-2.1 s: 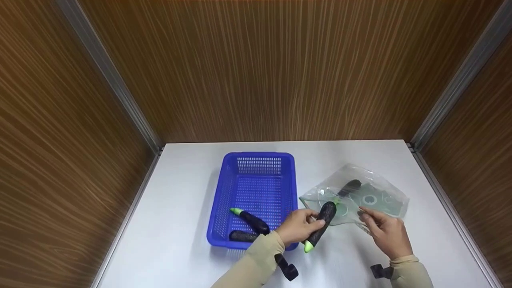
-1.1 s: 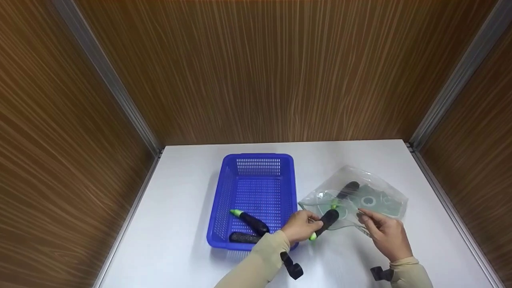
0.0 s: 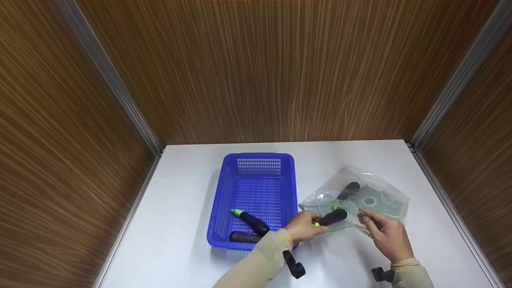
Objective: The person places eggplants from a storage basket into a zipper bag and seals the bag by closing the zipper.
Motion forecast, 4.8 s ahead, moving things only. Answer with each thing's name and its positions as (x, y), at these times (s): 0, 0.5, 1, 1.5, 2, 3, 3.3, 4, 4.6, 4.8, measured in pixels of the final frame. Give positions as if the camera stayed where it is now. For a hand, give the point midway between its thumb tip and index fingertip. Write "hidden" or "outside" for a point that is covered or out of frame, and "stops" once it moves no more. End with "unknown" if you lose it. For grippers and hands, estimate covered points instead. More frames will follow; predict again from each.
left hand: (329, 224) (332, 222) (335, 221) (337, 224) (338, 225) stops

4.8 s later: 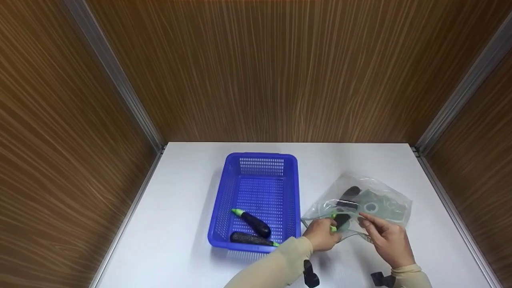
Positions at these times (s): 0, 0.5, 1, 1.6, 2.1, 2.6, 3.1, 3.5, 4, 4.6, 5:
left hand: (343, 228) (343, 229) (345, 232) (337, 228) (325, 223) (299, 213) (280, 208) (265, 200) (255, 198) (254, 201) (254, 206)

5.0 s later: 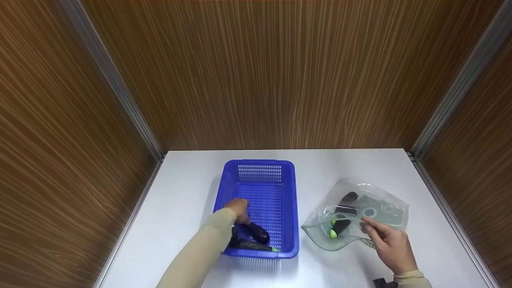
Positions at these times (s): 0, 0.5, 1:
left hand: (253, 212) (249, 218) (247, 221)

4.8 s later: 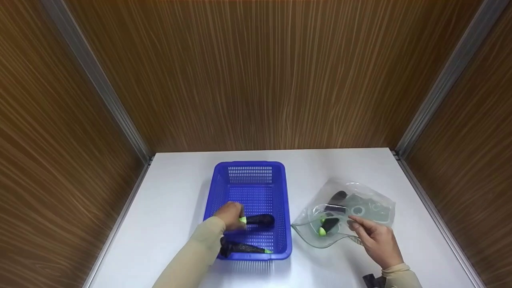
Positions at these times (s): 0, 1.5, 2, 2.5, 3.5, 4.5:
dark purple eggplant with green stem: (256, 220) (264, 217) (268, 212) (277, 218) (298, 227) (312, 229)
left hand: (248, 222) (263, 217) (268, 214) (274, 216) (291, 218) (308, 224)

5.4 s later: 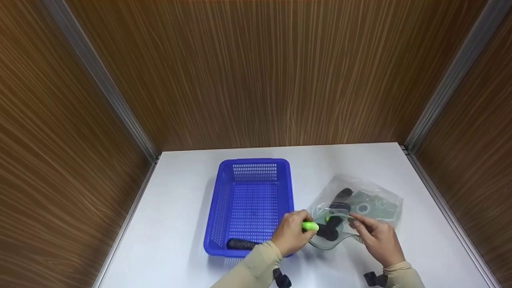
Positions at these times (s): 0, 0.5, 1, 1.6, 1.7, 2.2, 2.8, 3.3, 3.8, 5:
dark purple eggplant with green stem: (322, 230) (325, 231) (327, 229) (331, 228) (332, 228) (334, 227) (335, 226) (336, 224) stops
left hand: (319, 224) (320, 226) (323, 228) (326, 231) (327, 232) (330, 232) (330, 233) (328, 231) stops

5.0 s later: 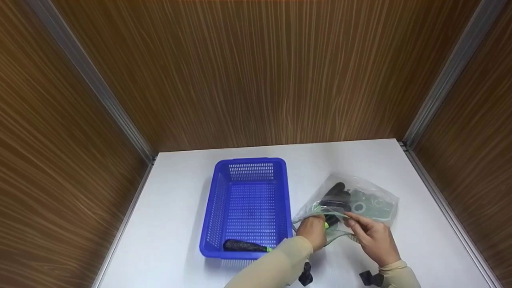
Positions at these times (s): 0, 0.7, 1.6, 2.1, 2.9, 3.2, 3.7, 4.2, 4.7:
left hand: (326, 227) (333, 228) (313, 219) (287, 212) (255, 219) (249, 222) (248, 228) (246, 232) (239, 239)

